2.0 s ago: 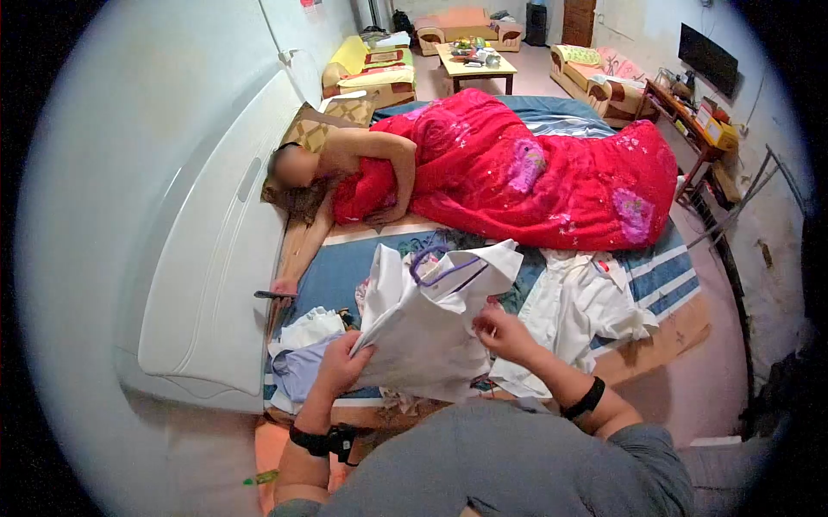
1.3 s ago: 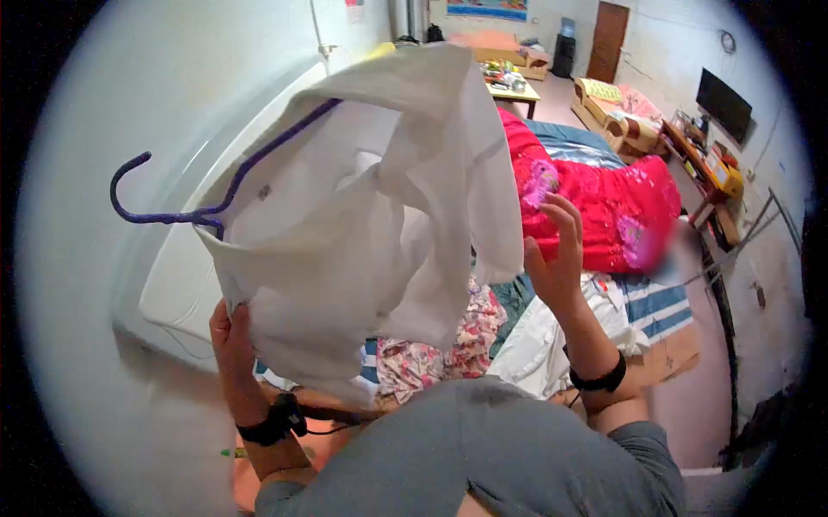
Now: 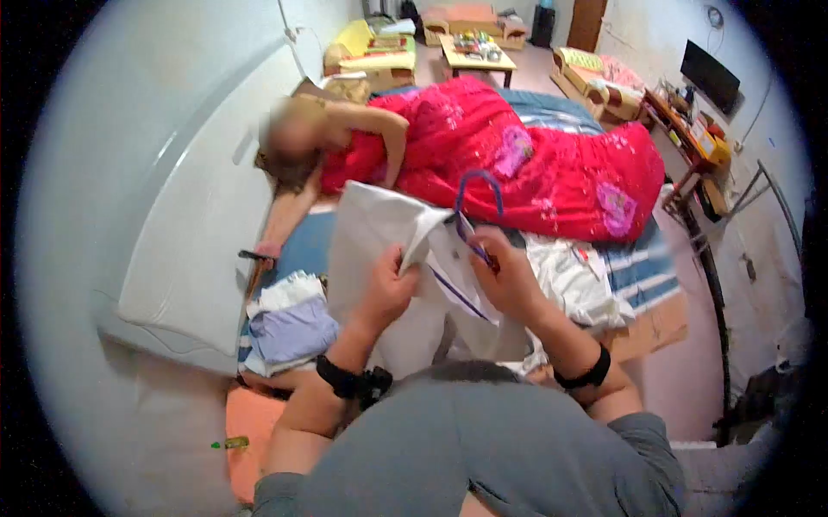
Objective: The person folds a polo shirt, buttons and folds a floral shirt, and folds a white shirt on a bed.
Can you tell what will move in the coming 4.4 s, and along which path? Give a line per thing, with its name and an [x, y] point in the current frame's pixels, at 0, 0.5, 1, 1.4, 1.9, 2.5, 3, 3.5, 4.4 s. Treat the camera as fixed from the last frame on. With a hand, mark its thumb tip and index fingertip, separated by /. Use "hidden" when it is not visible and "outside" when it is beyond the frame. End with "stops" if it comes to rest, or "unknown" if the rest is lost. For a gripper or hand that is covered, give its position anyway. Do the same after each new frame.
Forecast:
white collared shirt: [401, 284] [430, 312] [424, 314] [418, 318] [508, 260] [583, 256] [570, 285] [556, 277] [561, 269]
pink floral shirt: [320, 288] [320, 288] [320, 288] [320, 288] [320, 288] [320, 288] [412, 201] [414, 247] [382, 236]
dark purple hanger: [463, 226] [456, 286] [446, 307] [442, 279] [606, 175] [703, 252] [658, 295] [591, 310] [575, 315]
thin purple wire hanger: hidden hidden hidden hidden hidden [407, 259] [407, 259] [407, 259] [414, 303]
left hand: [415, 270]/[416, 258] [419, 261]/[418, 248] [413, 276]/[399, 256] [385, 268]/[374, 244] [396, 357]/[403, 343] [361, 365]/[355, 360] [383, 348]/[352, 337] [439, 388]/[439, 391] [382, 304]/[379, 295]
right hand: [475, 261]/[476, 233] [470, 317]/[465, 290] [459, 324]/[459, 312] [464, 317]/[451, 303] [609, 211]/[602, 200] [680, 271]/[680, 263] [641, 309]/[639, 306] [592, 307]/[593, 302] [437, 330]/[433, 323]

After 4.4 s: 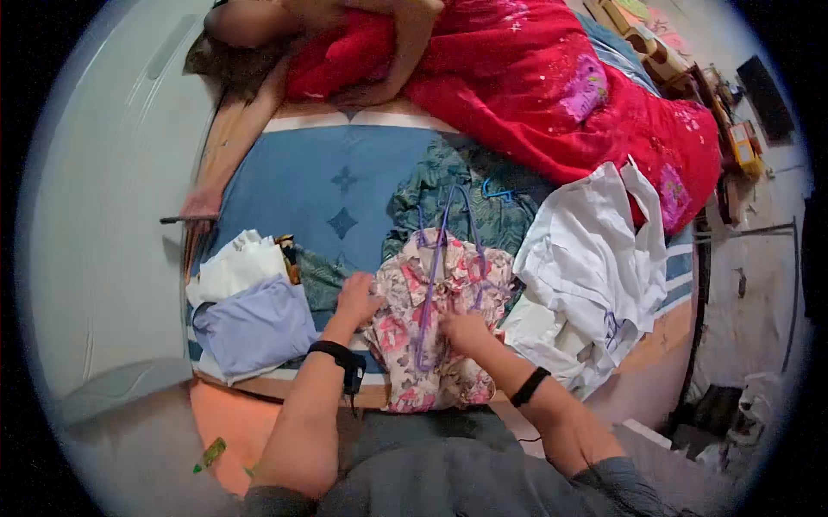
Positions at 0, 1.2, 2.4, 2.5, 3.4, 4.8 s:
pink floral shirt: [437, 317] hidden [593, 512] [591, 506] hidden outside
thin purple wire hanger: [430, 304] [614, 291] stops
blue-purple hanger: [457, 217] hidden [670, 418] [681, 423] [588, 428] hidden
left hand: [377, 295]/[372, 277] [442, 447]/[434, 431] [587, 483]/[608, 488] [616, 471]/[640, 481] [469, 386]/[477, 369] [629, 465]/[645, 445]
right hand: [457, 339]/[450, 326] [522, 387]/[509, 381] [652, 481]/[659, 443] [662, 479]/[689, 444] [585, 466]/[592, 455] [526, 456]/[507, 443]

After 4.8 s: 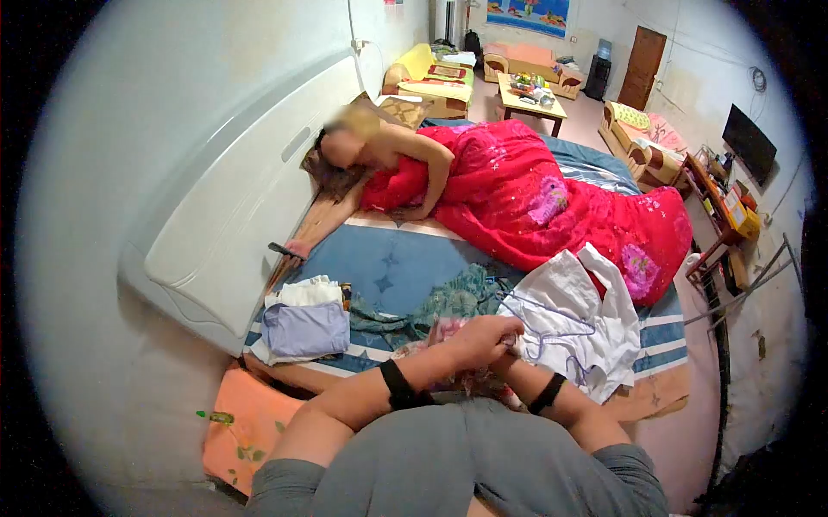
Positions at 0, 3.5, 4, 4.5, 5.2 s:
pink floral shirt: [455, 362] [462, 318] [485, 317] [510, 322] [501, 322]
left hand: [509, 345]/[520, 333] [426, 229]/[439, 222] [527, 312]/[545, 288] [484, 298]/[479, 261] [460, 290]/[490, 274]

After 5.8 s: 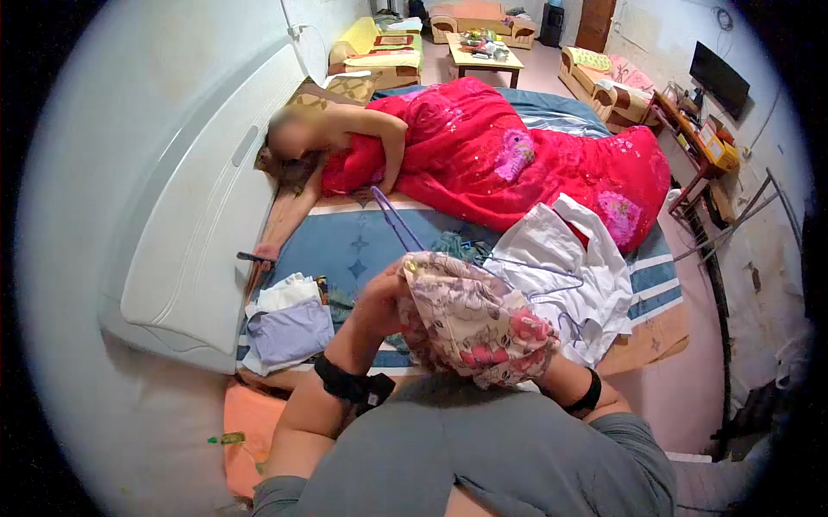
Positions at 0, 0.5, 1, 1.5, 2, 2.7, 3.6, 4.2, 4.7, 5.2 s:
pink floral shirt: [476, 323] [478, 330] [488, 336] [504, 330] [490, 325] [426, 319] [399, 324] [411, 272] [445, 257] [432, 302]
blue-purple hanger: [399, 222] [369, 280] [433, 312] [430, 300] hidden hidden hidden hidden hidden hidden
left hand: [413, 281]/[438, 263] [434, 309]/[451, 294] [431, 311]/[434, 281] [440, 313]/[440, 285] [419, 273]/[409, 237] [357, 275]/[361, 269] [379, 283]/[393, 256] [338, 274]/[347, 242] [411, 281]/[417, 263] [294, 311]/[294, 302]
right hand: [474, 329]/[457, 294] [455, 335]/[443, 297] [444, 303]/[431, 275] [459, 284]/[439, 266] [462, 324]/[462, 319] [490, 315]/[478, 323] [434, 331]/[411, 298] [439, 223]/[429, 198] [457, 248]/[448, 236] [559, 272]/[554, 266]

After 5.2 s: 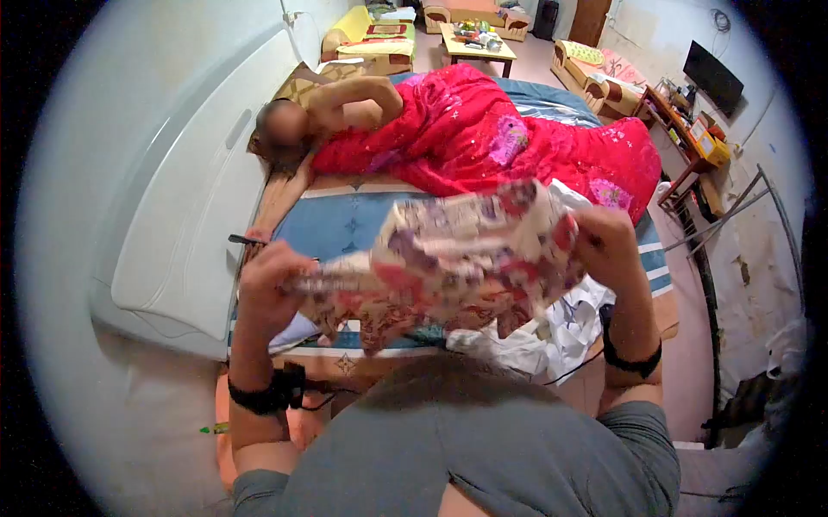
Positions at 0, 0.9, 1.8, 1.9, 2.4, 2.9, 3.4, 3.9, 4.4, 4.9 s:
pink floral shirt: [440, 271] [402, 294] [408, 292] [408, 292] [406, 295] [405, 297] [403, 285] stops
left hand: [305, 275]/[306, 264] [353, 309]/[352, 306] [321, 349]/[318, 342] [351, 359]/[350, 354] [365, 362]/[367, 361] [366, 361]/[353, 356] [351, 312]/[345, 309] [389, 275]/[385, 270] stops
right hand: [569, 233]/[564, 228] [442, 300]/[445, 299] [510, 302]/[514, 290] [484, 326]/[489, 318] [491, 340]/[494, 340] [474, 341]/[484, 329] [466, 302]/[468, 299] [397, 273]/[399, 268] stops

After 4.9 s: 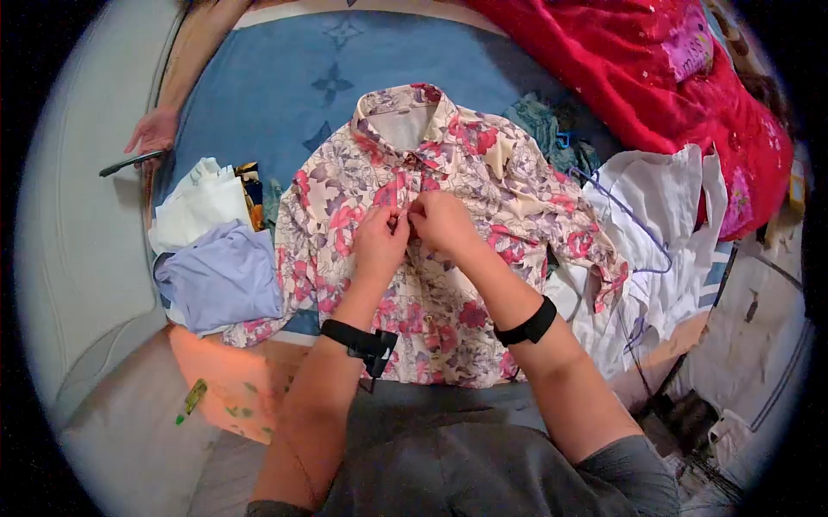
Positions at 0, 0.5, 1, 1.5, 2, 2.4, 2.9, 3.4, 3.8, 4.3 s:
pink floral shirt: [427, 246] [430, 245] [430, 242] [426, 242] [426, 245] [422, 245] [425, 254] [426, 267] [433, 271] [435, 274]
left hand: [403, 216]/[397, 215] [411, 217]/[406, 213] [412, 217]/[412, 212] [410, 220]/[408, 212] [413, 221]/[411, 224] [411, 219]/[411, 222] [385, 229]/[384, 217] [415, 329]/[407, 324] [422, 316]/[412, 309] [410, 321]/[406, 317]
right hand: [416, 214]/[422, 212] [414, 214]/[421, 219] [419, 211]/[421, 215] [418, 212]/[422, 214] [422, 220]/[425, 217] [419, 227]/[426, 219] [443, 214]/[446, 212] [443, 328]/[448, 319] [434, 321]/[437, 310] [430, 324]/[436, 317]

